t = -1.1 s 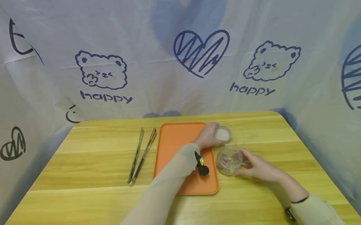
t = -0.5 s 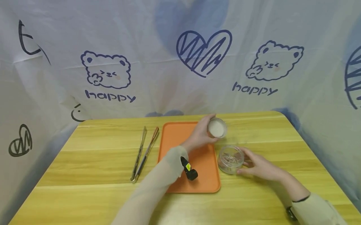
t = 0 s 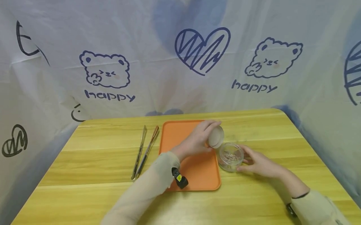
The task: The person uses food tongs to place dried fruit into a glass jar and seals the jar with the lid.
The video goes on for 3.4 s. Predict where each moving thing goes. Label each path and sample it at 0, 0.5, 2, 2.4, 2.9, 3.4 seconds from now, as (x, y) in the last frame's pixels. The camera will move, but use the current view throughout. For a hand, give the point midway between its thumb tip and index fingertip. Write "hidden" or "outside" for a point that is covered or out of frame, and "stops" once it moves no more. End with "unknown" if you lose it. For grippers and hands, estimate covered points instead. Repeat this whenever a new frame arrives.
round white jar lid: (215, 137) (221, 144) (235, 152) stops
left hand: (214, 135) (222, 141) (232, 148) stops

